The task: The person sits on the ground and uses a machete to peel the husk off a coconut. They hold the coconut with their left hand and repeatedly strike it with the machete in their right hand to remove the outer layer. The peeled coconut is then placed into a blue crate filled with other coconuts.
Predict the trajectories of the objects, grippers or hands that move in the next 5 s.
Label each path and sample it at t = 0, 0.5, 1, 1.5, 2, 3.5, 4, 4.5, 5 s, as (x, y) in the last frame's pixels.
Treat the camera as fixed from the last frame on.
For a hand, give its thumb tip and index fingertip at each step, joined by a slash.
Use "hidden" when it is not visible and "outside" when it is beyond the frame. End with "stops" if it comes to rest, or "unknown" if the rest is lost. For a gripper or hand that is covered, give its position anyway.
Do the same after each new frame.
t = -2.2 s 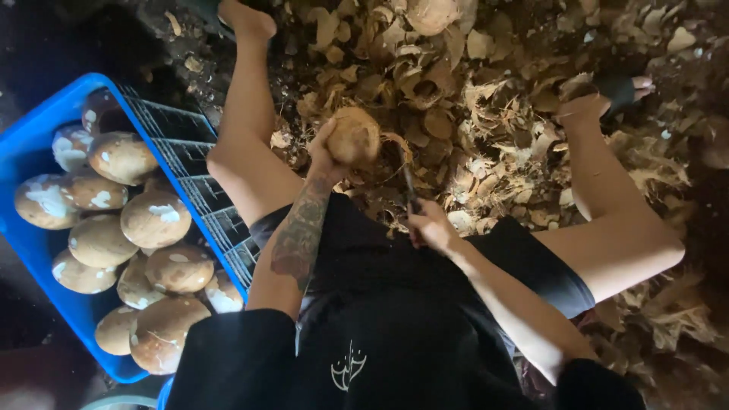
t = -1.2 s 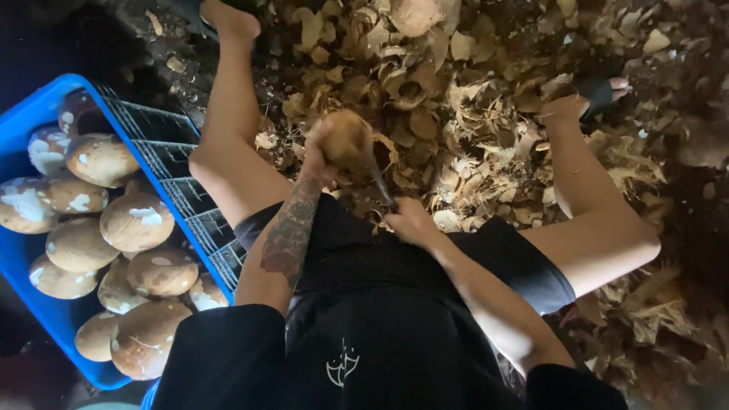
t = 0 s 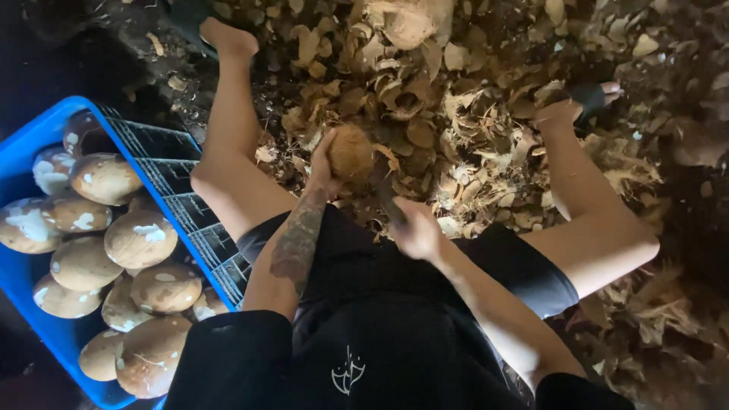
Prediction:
curved machete: (385, 190) (483, 239) (436, 204) (396, 169) (391, 189) (379, 184) (387, 200) (539, 190) (376, 179)
left hand: (334, 123)/(345, 134) (322, 123)/(337, 133) (334, 118)/(338, 128) (339, 119)/(342, 127) (337, 132)/(354, 124) (334, 129)/(345, 136) (337, 126)/(338, 132) (325, 123)/(333, 134) (323, 121)/(345, 116)
right hand: (392, 232)/(393, 229) (395, 237)/(398, 241) (397, 251)/(397, 253) (390, 240)/(389, 247) (393, 241)/(397, 249) (387, 231)/(388, 230) (386, 232)/(389, 228) (420, 226)/(425, 231) (390, 234)/(391, 234)

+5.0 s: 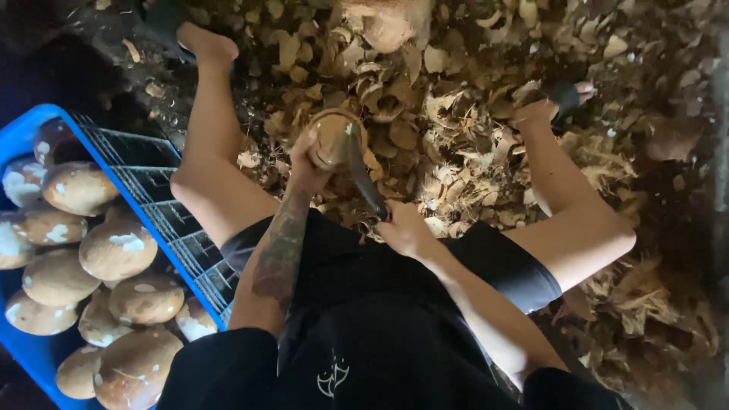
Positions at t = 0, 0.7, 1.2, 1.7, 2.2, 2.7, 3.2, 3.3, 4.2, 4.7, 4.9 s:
brown coconut: (336, 140) (333, 147) (326, 154) (329, 144) (326, 147) (327, 149) (331, 152) (332, 155) (329, 154) (320, 146) (324, 144)
curved machete: (362, 177) (371, 180) (377, 198) (375, 185) (536, 211) (420, 133) (383, 160) (409, 134) (394, 200) (554, 198) (617, 204)
left hand: (307, 119)/(329, 114) (312, 120)/(330, 130) (296, 124)/(310, 129) (326, 129)/(311, 132) (314, 114)/(304, 137) (299, 123)/(329, 128) (298, 119)/(335, 127) (306, 126)/(334, 134) (310, 124)/(325, 135) (276, 134)/(312, 123) (291, 128)/(310, 146)
right hand: (377, 231)/(379, 230) (387, 230)/(389, 233) (392, 219)/(394, 222) (377, 220)/(380, 217) (392, 234)/(395, 236) (398, 226)/(401, 231) (401, 222)/(403, 223) (403, 222)/(406, 224) (383, 230)/(384, 222) (400, 238)/(410, 239) (425, 253)/(440, 253)

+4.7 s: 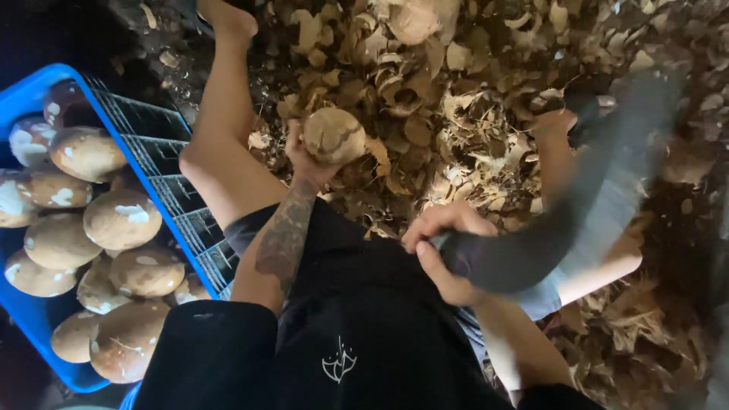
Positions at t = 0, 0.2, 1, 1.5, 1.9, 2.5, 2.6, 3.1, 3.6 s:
brown coconut: (334, 137) (338, 135) (340, 148) (339, 145) (332, 139) (337, 143) (339, 132) (340, 144) (352, 151)
curved machete: (575, 211) (644, 223) (499, 280) (545, 193) (428, 134) (405, 181) (426, 131) (411, 191) (386, 182)
left hand: (291, 120)/(327, 112) (307, 116)/(324, 136) (324, 118)/(334, 127) (322, 112)/(330, 124) (300, 116)/(324, 112) (307, 116)/(333, 110) (310, 114)/(340, 111) (315, 107)/(339, 110) (333, 114)/(345, 129)
right hand: (412, 238)/(423, 239) (439, 255)/(454, 257) (392, 213)/(397, 212) (416, 213)/(426, 218) (415, 198)/(414, 199) (401, 214)/(402, 203) (407, 202)/(411, 200) (412, 221)/(411, 228) (395, 236)/(395, 239)

